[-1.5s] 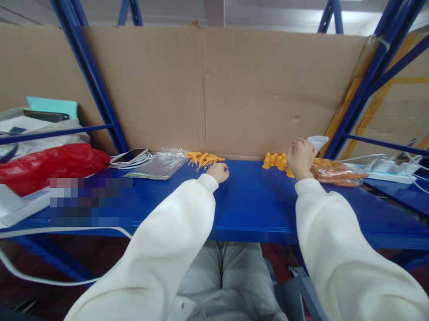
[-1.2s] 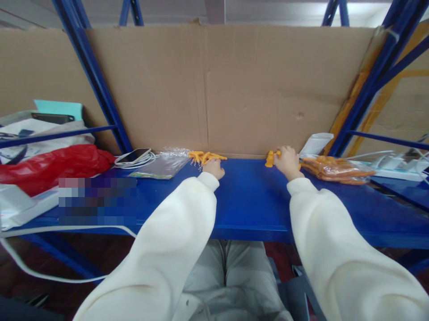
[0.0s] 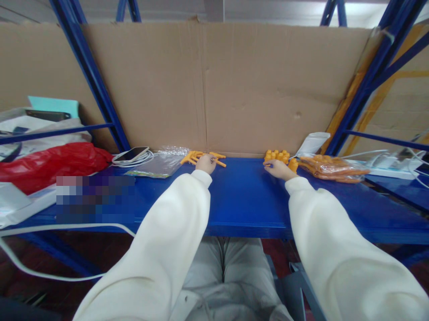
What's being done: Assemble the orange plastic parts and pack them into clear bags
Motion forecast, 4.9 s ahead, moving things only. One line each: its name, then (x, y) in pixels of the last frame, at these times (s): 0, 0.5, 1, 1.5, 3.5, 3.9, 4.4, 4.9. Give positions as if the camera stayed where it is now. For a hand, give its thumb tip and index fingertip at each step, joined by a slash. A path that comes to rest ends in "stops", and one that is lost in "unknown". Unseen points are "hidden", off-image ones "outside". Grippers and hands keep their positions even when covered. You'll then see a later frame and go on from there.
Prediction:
orange T-handle corkscrew: (217, 161) (221, 166) (222, 169) (221, 169) (227, 171) (229, 172) (229, 170) (228, 167)
orange plastic sleeve cap: hidden hidden hidden hidden hidden (258, 167) (251, 165) (250, 162)
left hand: (213, 161)/(217, 159) (221, 154)/(221, 157) (222, 157)/(221, 158) (220, 163)/(220, 160) (226, 174)/(222, 176) (225, 175)/(223, 175) (226, 174)/(223, 174) (223, 172)/(223, 167)

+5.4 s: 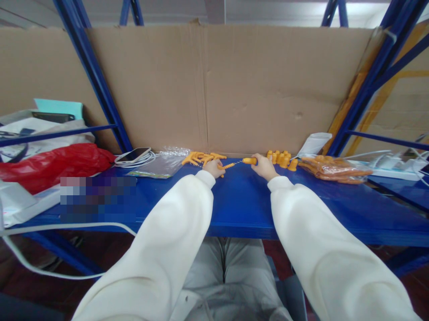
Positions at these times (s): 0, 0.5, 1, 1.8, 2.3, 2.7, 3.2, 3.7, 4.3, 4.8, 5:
orange T-handle corkscrew: (227, 167) (226, 166) (226, 160) stops
orange plastic sleeve cap: (249, 160) (248, 160) (242, 159) stops
left hand: (222, 171)/(222, 167) (222, 171)/(221, 167) (221, 163)/(223, 157) (221, 160)/(224, 155) (221, 160)/(224, 155) (221, 161)/(224, 156) (221, 161)/(224, 156) (222, 161)/(225, 156) stops
right hand: (252, 164)/(249, 158) (252, 163)/(248, 156) (243, 162)/(241, 153) (244, 153)/(244, 157) (243, 154)/(246, 162) (243, 155)/(243, 158) (244, 152)/(245, 161) (245, 153)/(247, 161) stops

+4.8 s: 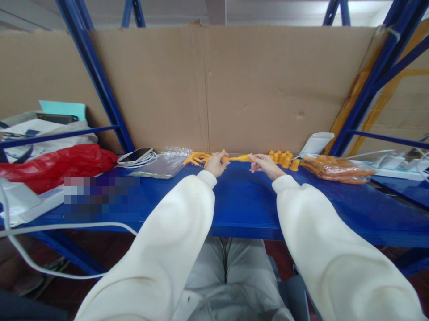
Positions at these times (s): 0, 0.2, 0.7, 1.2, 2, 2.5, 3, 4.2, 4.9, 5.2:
orange T-handle corkscrew: (230, 159) (230, 159) (233, 161) (234, 159) (236, 159) (236, 161) (236, 161) (235, 160) (238, 157) (254, 159)
orange plastic sleeve cap: (245, 158) (245, 158) (248, 160) hidden hidden (251, 160) (249, 162) (249, 161) (251, 161) (258, 163)
left hand: (226, 162)/(228, 157) (227, 162)/(229, 157) (233, 165)/(232, 160) (232, 163)/(233, 157) (233, 163)/(235, 158) (239, 166)/(236, 160) (234, 165)/(235, 160) (232, 163)/(235, 158) (217, 167)/(218, 153) (215, 171)/(215, 162)

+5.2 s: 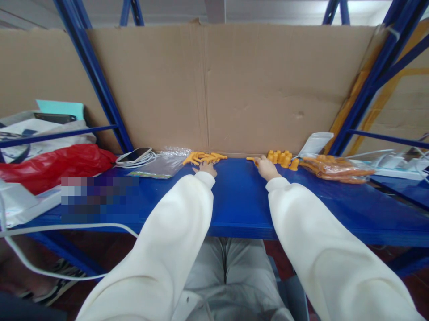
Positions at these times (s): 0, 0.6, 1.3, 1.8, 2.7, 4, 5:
orange T-handle corkscrew: hidden hidden (224, 168) (232, 174) (228, 172) (225, 162) (229, 162)
orange plastic sleeve cap: (294, 164) (294, 164) (294, 164) (294, 164) (292, 162) (267, 150) (246, 160)
left hand: (214, 171)/(214, 162) (213, 170)/(213, 164) (223, 167)/(225, 169) (228, 174)/(236, 171) (224, 174)/(224, 174) (221, 168)/(221, 160) (225, 168)/(227, 160)

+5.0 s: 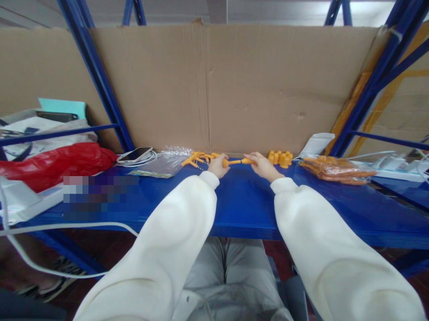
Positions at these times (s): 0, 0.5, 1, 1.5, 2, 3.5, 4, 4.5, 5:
orange T-handle corkscrew: (231, 162) (229, 161) (228, 161) (227, 161) (228, 161) (228, 161) (248, 155) (246, 160) (246, 159)
orange plastic sleeve cap: (248, 160) (244, 160) (243, 161) (241, 160) (243, 160) (242, 161) (259, 157) (248, 167) (250, 165)
left hand: (227, 168)/(229, 160) (225, 167)/(227, 159) (224, 165)/(227, 159) (223, 166)/(226, 159) (223, 165)/(227, 159) (223, 164)/(226, 158) (223, 163)/(225, 151) (225, 166)/(228, 161) (221, 173)/(222, 163)
right hand: (252, 163)/(241, 155) (247, 163)/(242, 149) (242, 157)/(249, 164) (242, 158)/(246, 161) (242, 161)/(244, 157) (241, 165)/(242, 158) (260, 160)/(258, 153) (251, 166)/(243, 163) (246, 170)/(243, 160)

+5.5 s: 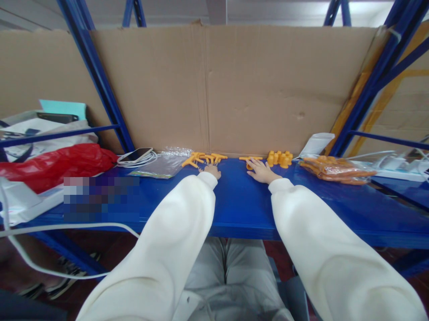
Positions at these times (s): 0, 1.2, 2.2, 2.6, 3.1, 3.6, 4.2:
orange T-handle corkscrew: hidden hidden (227, 166) (228, 170) (226, 172) (227, 174) (231, 174)
left hand: (220, 173)/(219, 168) (212, 169)/(214, 163) (221, 172)/(230, 168) (223, 175)/(232, 168) (224, 174)/(227, 172) (229, 175)/(227, 169) (228, 176)/(227, 175)
right hand: (247, 170)/(245, 160) (248, 171)/(246, 160) (248, 171)/(246, 160) (249, 171)/(246, 160) (258, 160)/(259, 152) (261, 164)/(263, 161) (258, 163)/(263, 162)

